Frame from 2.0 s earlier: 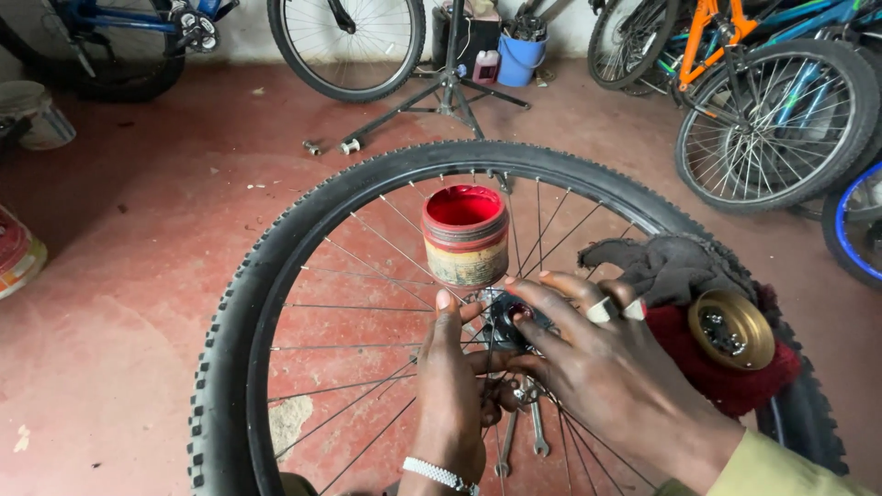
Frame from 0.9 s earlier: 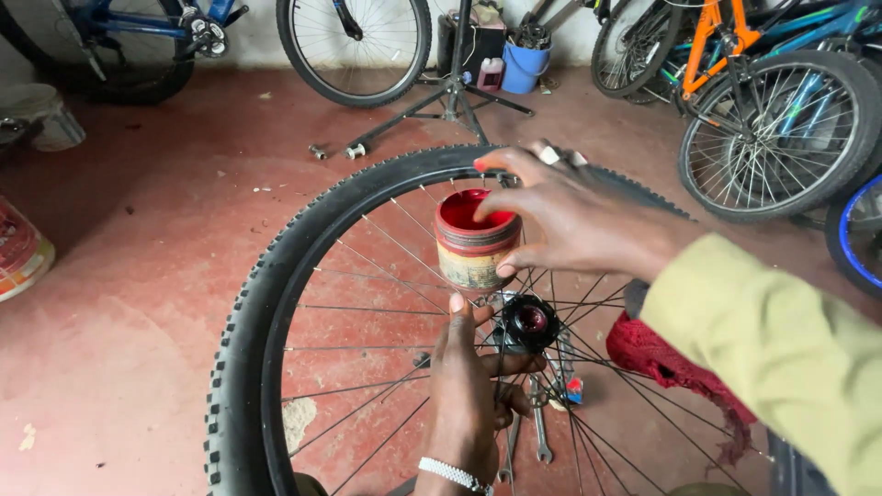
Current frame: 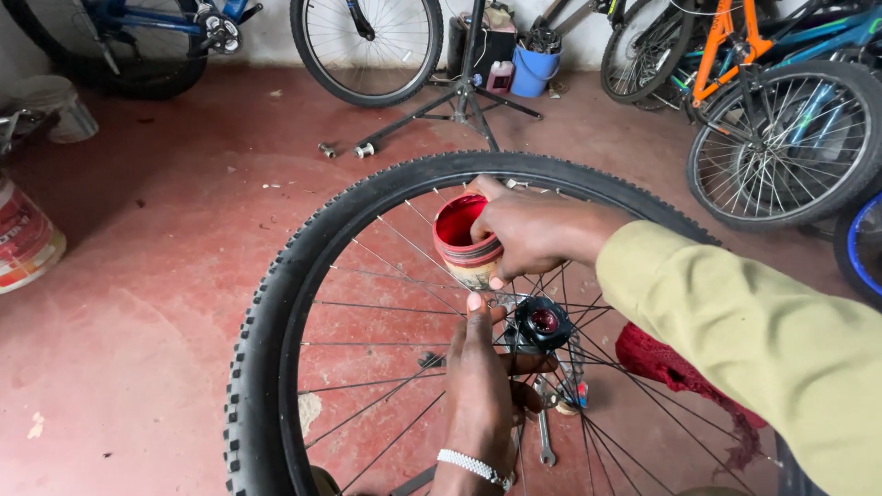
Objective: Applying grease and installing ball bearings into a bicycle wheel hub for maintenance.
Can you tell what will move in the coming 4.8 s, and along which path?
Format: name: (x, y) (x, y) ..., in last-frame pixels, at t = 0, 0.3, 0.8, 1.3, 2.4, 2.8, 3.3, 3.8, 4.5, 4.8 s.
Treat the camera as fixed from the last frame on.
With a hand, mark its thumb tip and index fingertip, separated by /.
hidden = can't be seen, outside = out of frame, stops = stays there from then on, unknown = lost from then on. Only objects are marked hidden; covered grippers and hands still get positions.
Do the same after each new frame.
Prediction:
small steel ball bearings: hidden hidden hidden hidden (740, 334) (598, 306) (543, 321) (560, 299) (572, 287) (605, 301)
left hand: (464, 299)/(509, 312) (466, 301)/(508, 313) (459, 296)/(511, 308) (458, 303)/(499, 311) (459, 302)/(498, 311) (460, 303)/(506, 309) (459, 305)/(504, 311) (458, 306)/(503, 314) (460, 310)/(503, 317) (470, 305)/(494, 326)
right hand: (511, 285)/(489, 258) (507, 281)/(496, 273) (510, 293)/(500, 215) (796, 379)/(791, 339) (750, 367)/(743, 331) (623, 316)/(608, 299) (558, 321)/(548, 314) (580, 295)/(567, 306) (578, 339)/(571, 283) (521, 376)/(612, 304)

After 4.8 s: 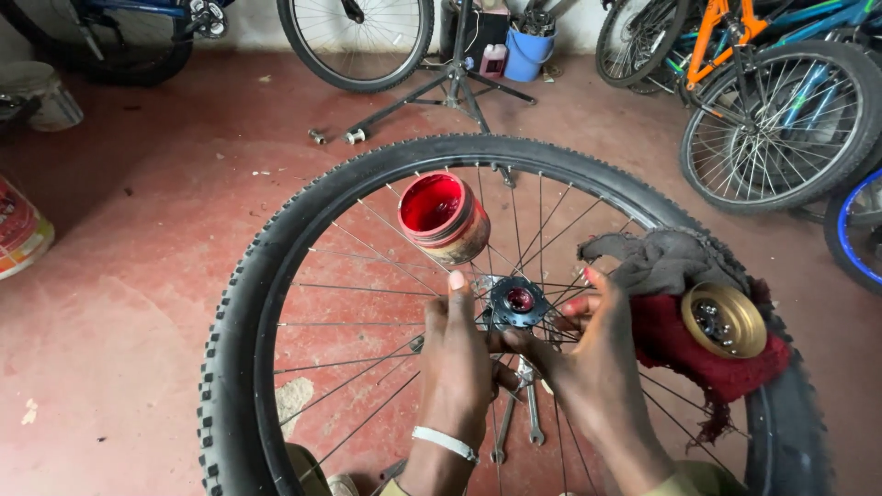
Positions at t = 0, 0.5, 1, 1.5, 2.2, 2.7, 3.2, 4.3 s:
small steel ball bearings: (584, 271) (590, 276) (562, 254) (524, 269) hidden hidden hidden hidden
left hand: (448, 277)/(475, 299) (440, 289)/(428, 295) (468, 307)/(470, 316) (478, 323)/(491, 328) (461, 289)/(507, 343) (450, 280)/(508, 343) (457, 287)/(511, 348) (462, 280)/(513, 342)
right hand: (500, 347)/(593, 276) (541, 307)/(593, 275) (542, 308)/(561, 249) (539, 319)/(522, 271) (511, 331)/(519, 297) (501, 334)/(519, 295) (516, 345)/(522, 313) (515, 337)/(514, 296)

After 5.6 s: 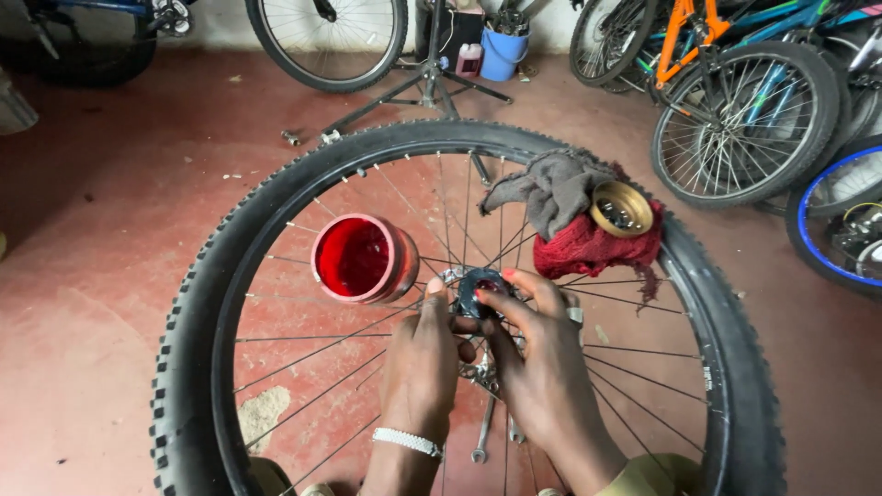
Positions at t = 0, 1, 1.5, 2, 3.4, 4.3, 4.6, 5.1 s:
left hand: (430, 284)/(473, 323) (399, 267)/(471, 333) (451, 331)/(451, 341) (458, 329)/(447, 337) (452, 327)/(475, 334) stops
right hand: (489, 332)/(484, 300) (472, 311)/(475, 302) (365, 314)/(352, 280) (362, 312)/(380, 275) (664, 241)/(636, 212) (646, 218)/(650, 208) (651, 192)/(655, 197) (559, 264)/(541, 237)

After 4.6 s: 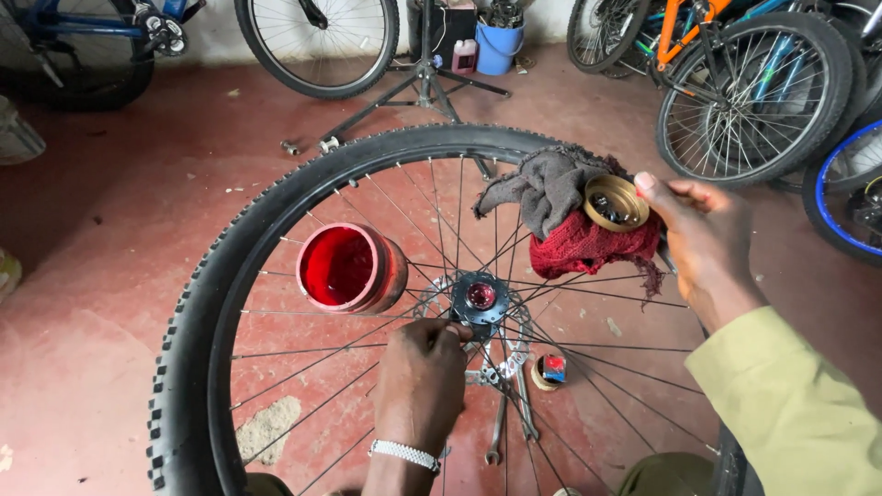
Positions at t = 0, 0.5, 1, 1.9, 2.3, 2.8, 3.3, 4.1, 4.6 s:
right hand: (649, 185)/(654, 189) (552, 267)/(532, 239) (541, 325)/(498, 274) (527, 330)/(492, 292) (548, 321)/(490, 298) (539, 306)/(503, 289) (539, 323)/(499, 301) (520, 341)/(477, 300) (523, 347)/(477, 308)

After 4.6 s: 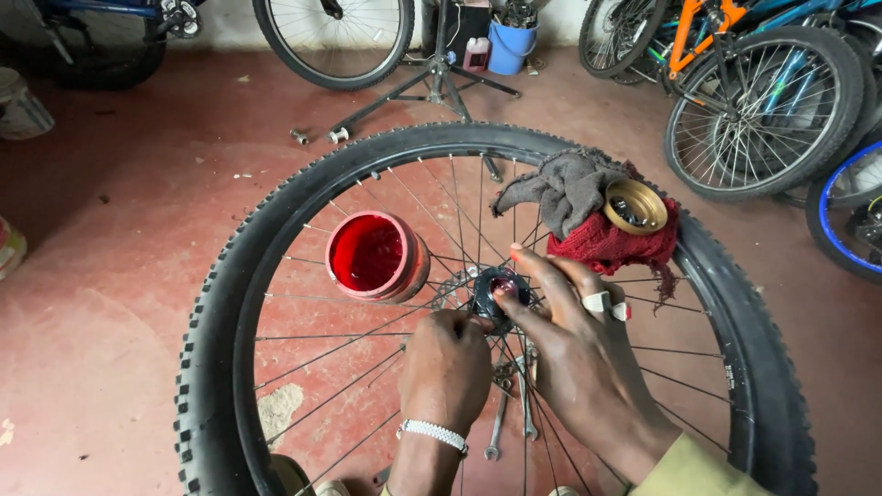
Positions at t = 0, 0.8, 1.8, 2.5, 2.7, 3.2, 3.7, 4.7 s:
right hand: (538, 338)/(494, 298) (521, 303)/(517, 255) (532, 350)/(491, 279) (540, 363)/(483, 290) (552, 341)/(506, 263) (575, 305)/(555, 265) (588, 250)/(585, 257) (634, 234)/(636, 216)

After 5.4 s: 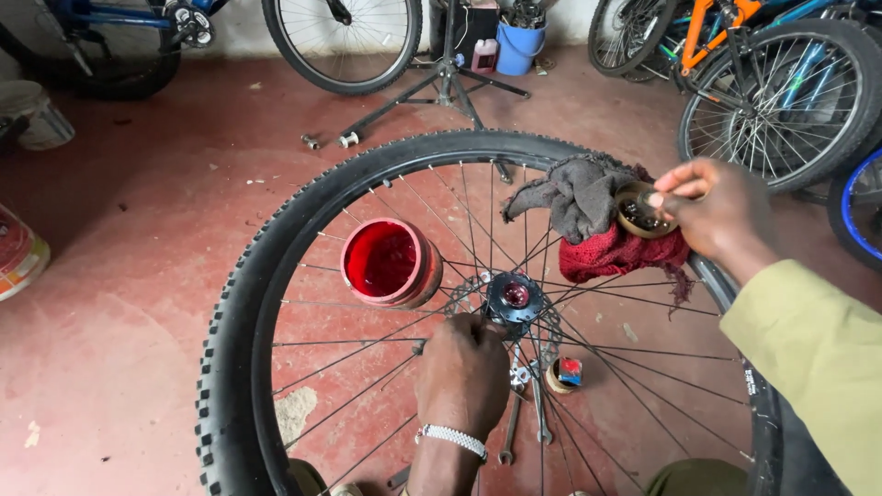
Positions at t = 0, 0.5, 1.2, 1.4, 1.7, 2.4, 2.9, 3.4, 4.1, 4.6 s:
small dark metal ring: (648, 201) (526, 281) (518, 288) (516, 288) (517, 292) (515, 295) (515, 295) hidden hidden hidden
left hand: (485, 334)/(498, 344) (492, 329)/(492, 352) (492, 327)/(493, 353) (492, 327)/(491, 347) (493, 328)/(493, 348) (491, 332)/(493, 352) (492, 313)/(489, 353) (492, 307)/(475, 332) (490, 289)/(489, 332) (495, 295)/(488, 328)
right hand: (663, 206)/(664, 192) (540, 281)/(530, 276) (528, 292)/(527, 281) (519, 302)/(523, 286) (545, 313)/(519, 278) (531, 346)/(510, 296) (538, 289)/(545, 294) (519, 293)/(527, 302) (514, 278)/(525, 294) (512, 285)/(523, 298)

